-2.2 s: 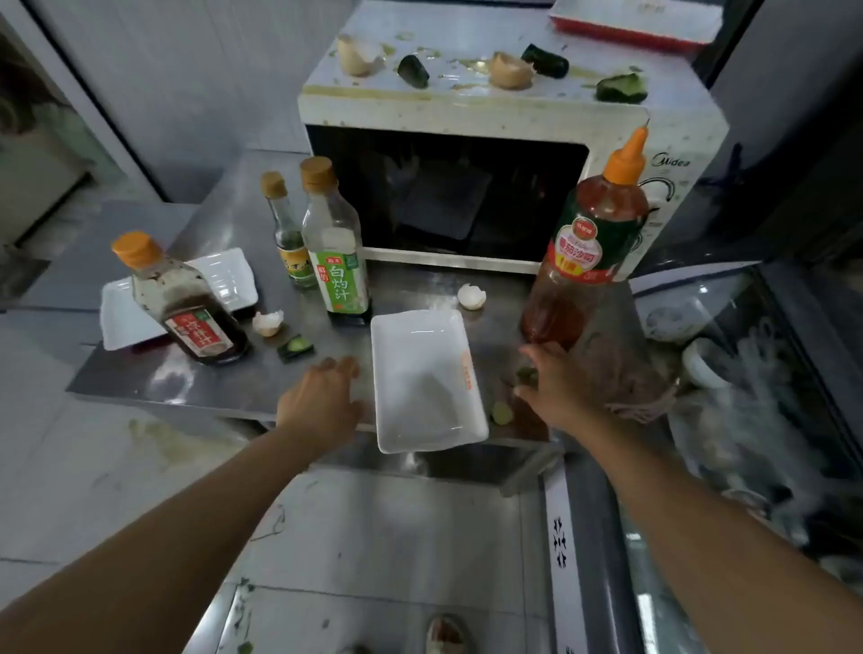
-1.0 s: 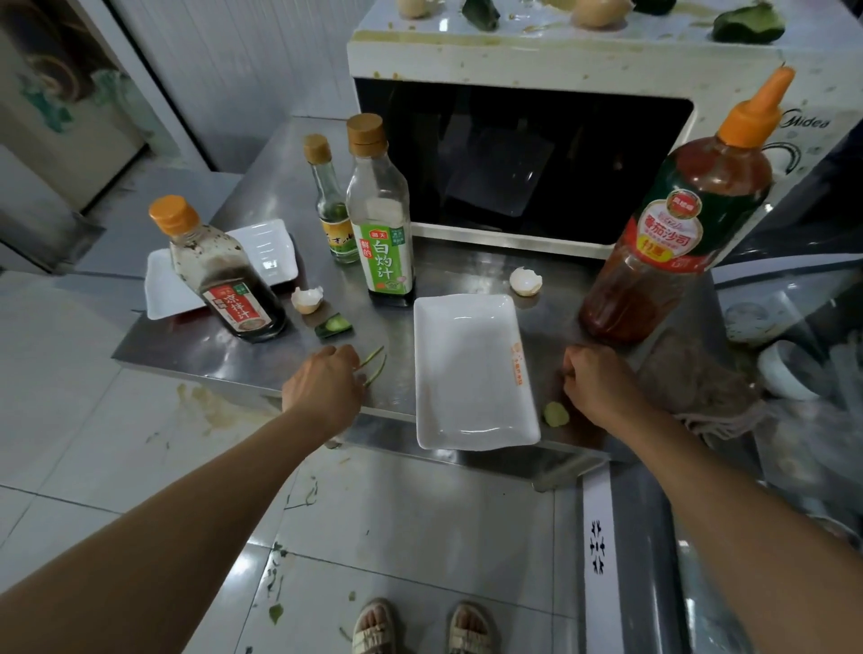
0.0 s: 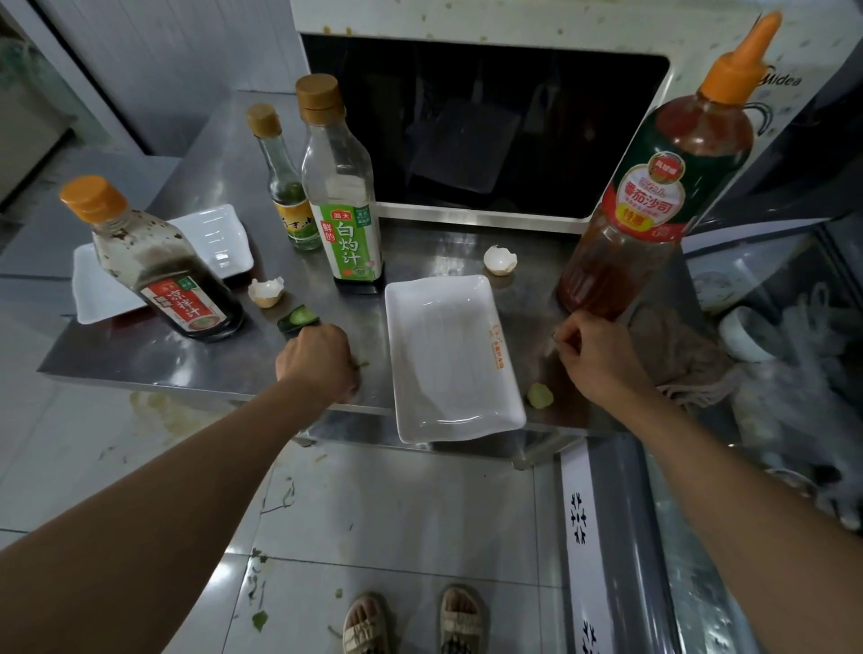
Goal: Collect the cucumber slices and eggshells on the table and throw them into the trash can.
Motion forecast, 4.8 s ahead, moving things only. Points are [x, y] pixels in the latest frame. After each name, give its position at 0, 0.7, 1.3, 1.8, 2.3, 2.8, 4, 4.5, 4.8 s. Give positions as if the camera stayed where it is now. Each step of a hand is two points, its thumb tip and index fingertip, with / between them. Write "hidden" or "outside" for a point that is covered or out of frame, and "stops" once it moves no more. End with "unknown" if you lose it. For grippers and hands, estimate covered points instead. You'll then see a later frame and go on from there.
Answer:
thin green vegetable stems: [361, 364] [399, 315] [467, 304] [475, 291] [454, 288] [445, 335] [355, 316] hidden hidden
small green cucumber scrap: hidden hidden hidden [473, 256] [451, 285] [440, 336] [351, 309] hidden hidden
round cucumber slice: [539, 395] [539, 395] [539, 395] [539, 395] [539, 395] [539, 395] [407, 270] [257, 316] [207, 336]
left hand: [345, 377]/[340, 365] [381, 326]/[402, 329] [435, 237]/[494, 284] [440, 229]/[506, 263] [421, 228]/[488, 262] [423, 289]/[470, 317] [322, 255]/[388, 279] [212, 266]/[283, 285] [157, 289]/[237, 303]
right hand: [560, 339]/[558, 338] [589, 322]/[582, 328] [575, 228]/[570, 231] [483, 229]/[464, 231] [544, 253]/[519, 223] [549, 398]/[536, 353] [404, 280]/[395, 255] [259, 306]/[238, 257] [279, 315]/[260, 268]

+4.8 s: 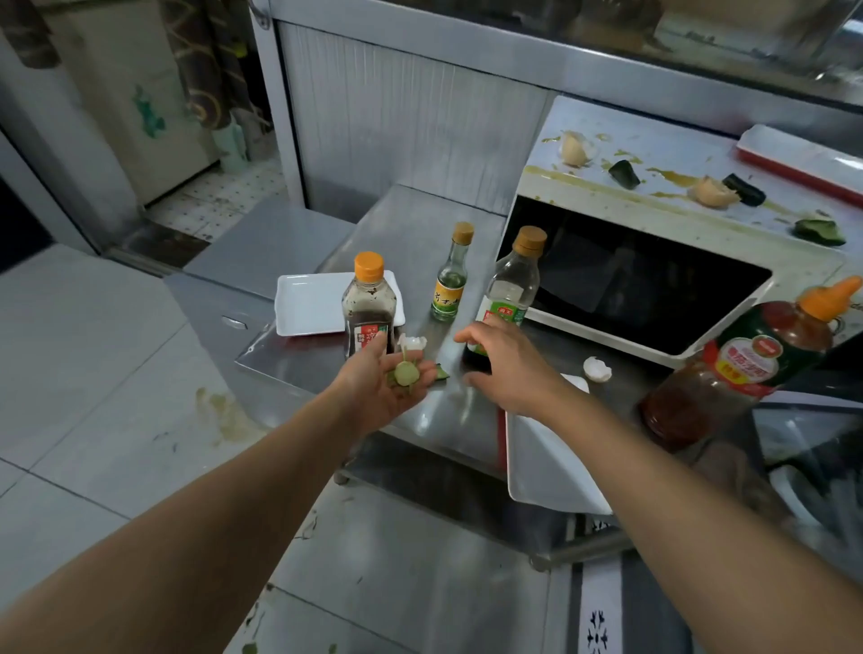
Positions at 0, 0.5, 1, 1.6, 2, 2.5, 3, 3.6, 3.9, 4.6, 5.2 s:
round cucumber slice: [406, 373] [360, 367] [368, 379] [384, 377] [416, 370] [516, 369] [565, 348] [579, 344] [571, 347] [573, 349] [631, 285]
broken eggshell half: [413, 347] [413, 347] [413, 342] [428, 340] [475, 357] [603, 370] [602, 361] [599, 368] [597, 365] [609, 356] [675, 294]
broken eggshell half: [597, 369] [597, 369] [597, 369] [597, 369] [597, 369] [597, 369] [597, 369] [597, 369] [597, 370] [609, 360] [676, 300]
left hand: [387, 333]/[428, 356] [352, 334]/[389, 357] [352, 352]/[387, 369] [366, 347]/[400, 364] [403, 334]/[435, 355] [499, 330]/[528, 356] [535, 323]/[558, 344] [551, 323]/[570, 343] [545, 324]/[564, 346] [548, 323]/[565, 346] [602, 256]/[623, 282]
right hand: [461, 373]/[454, 336] [439, 373]/[441, 344] [398, 354]/[418, 336] [420, 352]/[428, 326] [467, 372]/[474, 342] [596, 383]/[602, 355] [590, 369]/[601, 348] [584, 383]/[600, 351] [588, 378]/[598, 353] [596, 361]/[608, 338] [653, 307]/[678, 269]

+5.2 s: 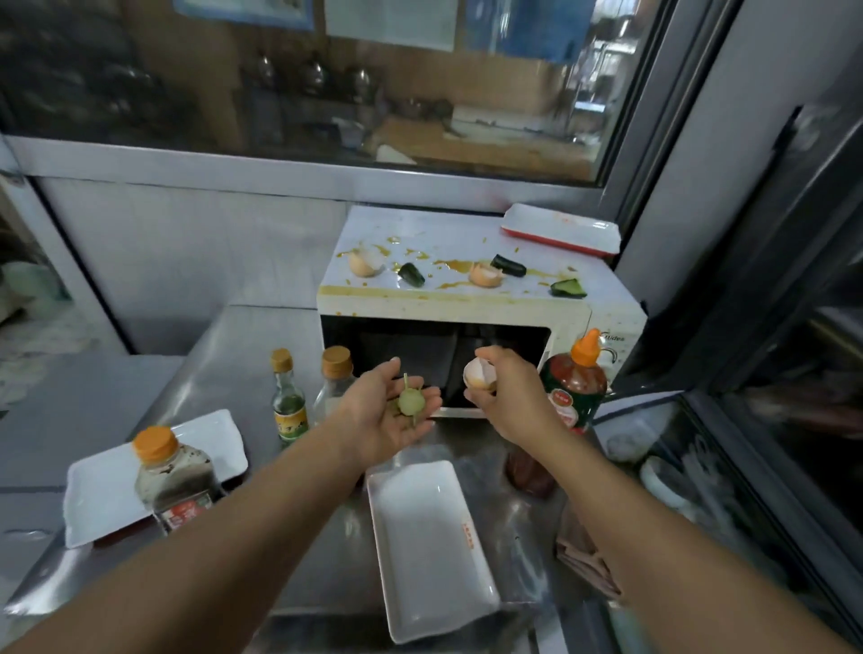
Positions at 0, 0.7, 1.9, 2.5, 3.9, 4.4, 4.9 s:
round cucumber slice: [411, 402] [410, 320] [328, 282] [294, 296] [416, 353] [450, 492] outside
broken eggshell half: [480, 372] [512, 250] hidden hidden hidden hidden hidden
broken eggshell half: [479, 380] [511, 257] hidden hidden hidden hidden hidden
brown eggshell half: [485, 275] [485, 275] [401, 234] hidden hidden hidden hidden
pale tan eggshell half: [365, 262] [365, 262] [365, 262] [355, 262] [499, 310] [571, 462] outside
left hand: [401, 363]/[426, 381] [400, 282]/[423, 302] [318, 249]/[340, 262] [283, 266]/[307, 278] [414, 314]/[436, 334] [464, 440]/[475, 478] outside
right hand: [466, 390]/[477, 348] [496, 264]/[506, 229] [392, 236]/[384, 214] [345, 269]/[347, 248] [491, 317]/[491, 285] [555, 474]/[570, 419] outside

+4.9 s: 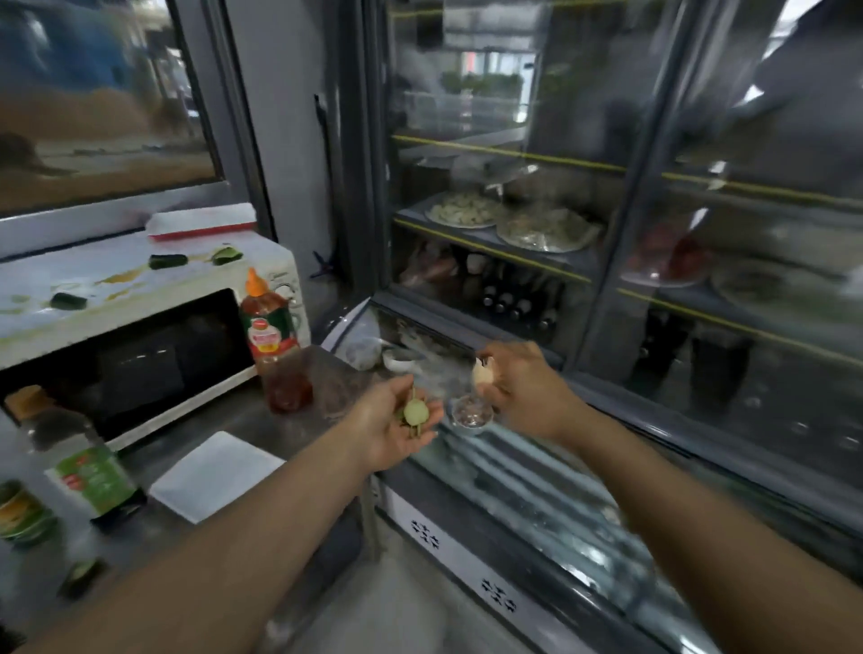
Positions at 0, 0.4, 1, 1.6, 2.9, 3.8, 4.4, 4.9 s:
round cucumber slice: [415, 413] [740, 563] outside hidden hidden hidden outside outside
pale tan eggshell half: [483, 373] [825, 521] outside hidden hidden hidden outside outside
left hand: [415, 379]/[433, 394] [737, 512]/[774, 549] outside unknown
right hand: [480, 381]/[475, 351] [826, 537]/[821, 486] outside unknown

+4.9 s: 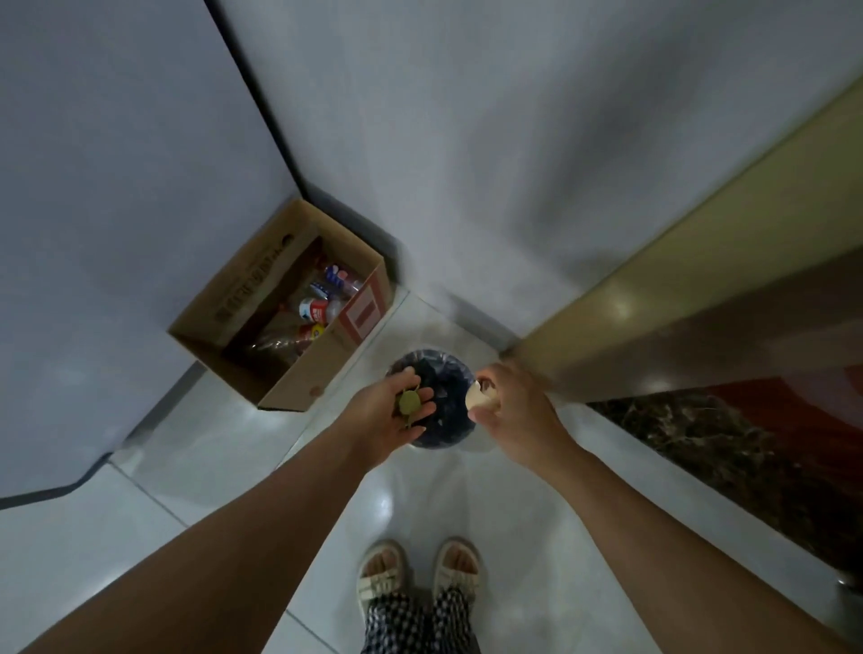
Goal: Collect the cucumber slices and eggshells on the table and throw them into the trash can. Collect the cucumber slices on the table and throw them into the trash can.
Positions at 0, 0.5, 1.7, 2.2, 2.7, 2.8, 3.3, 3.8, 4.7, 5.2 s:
pale tan eggshell half: [479, 396] [445, 400] [436, 396] [436, 396] [436, 396] [436, 396] [436, 396] hidden hidden hidden
left hand: [418, 377]/[427, 381] [424, 395]/[418, 383] [410, 414]/[408, 364] [378, 394]/[368, 322] [94, 400]/[78, 186] outside unknown
right hand: [474, 407]/[477, 374] [438, 405]/[441, 381] [445, 412]/[451, 361] [449, 380]/[452, 303] [302, 353]/[271, 40] [184, 375]/outside unknown

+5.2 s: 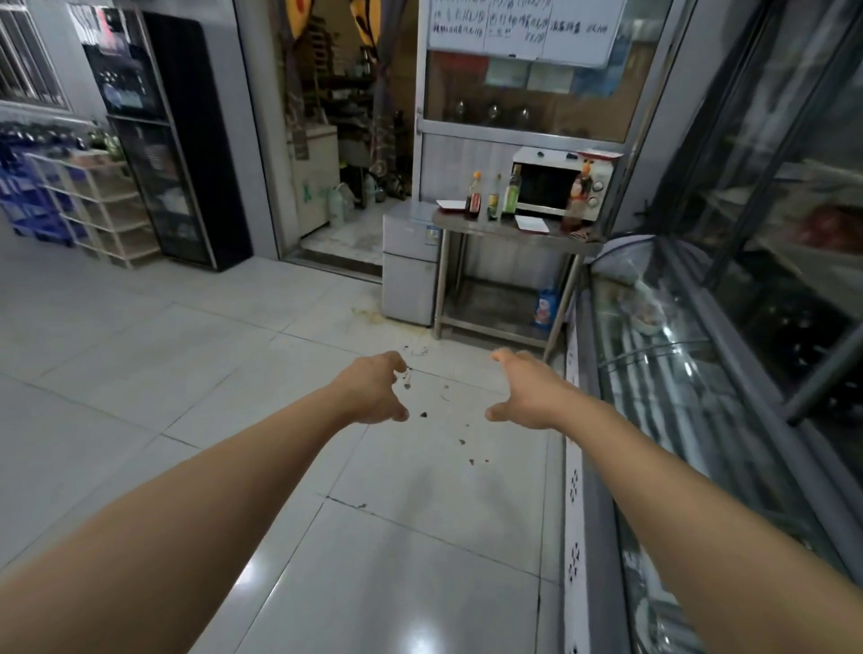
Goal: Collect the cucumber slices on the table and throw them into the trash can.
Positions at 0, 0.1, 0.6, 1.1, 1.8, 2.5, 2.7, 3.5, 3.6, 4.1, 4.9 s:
dark green cucumber chunk: hidden hidden hidden [492, 219] [492, 219] [492, 219] [492, 219] [494, 220] [495, 221] [501, 202] [518, 154]
left hand: [407, 415]/[404, 366] [414, 381]/[412, 340] [444, 270]/[445, 246] [482, 224]/[482, 206] [488, 189]/[486, 179] [498, 200]/[494, 194] [500, 207]/[495, 199] [496, 221]/[494, 217] [495, 220]/[494, 218] [500, 200]/[501, 198] [517, 153]/[519, 150]
right hand: [482, 411]/[491, 348] [479, 379]/[489, 323] [489, 271]/[503, 242] [514, 221]/[523, 201] [513, 187]/[522, 173] [517, 193]/[519, 185] [517, 200]/[517, 193] [518, 211]/[520, 205] [518, 211]/[520, 205] [523, 198]/[526, 192] [541, 157]/[547, 148]

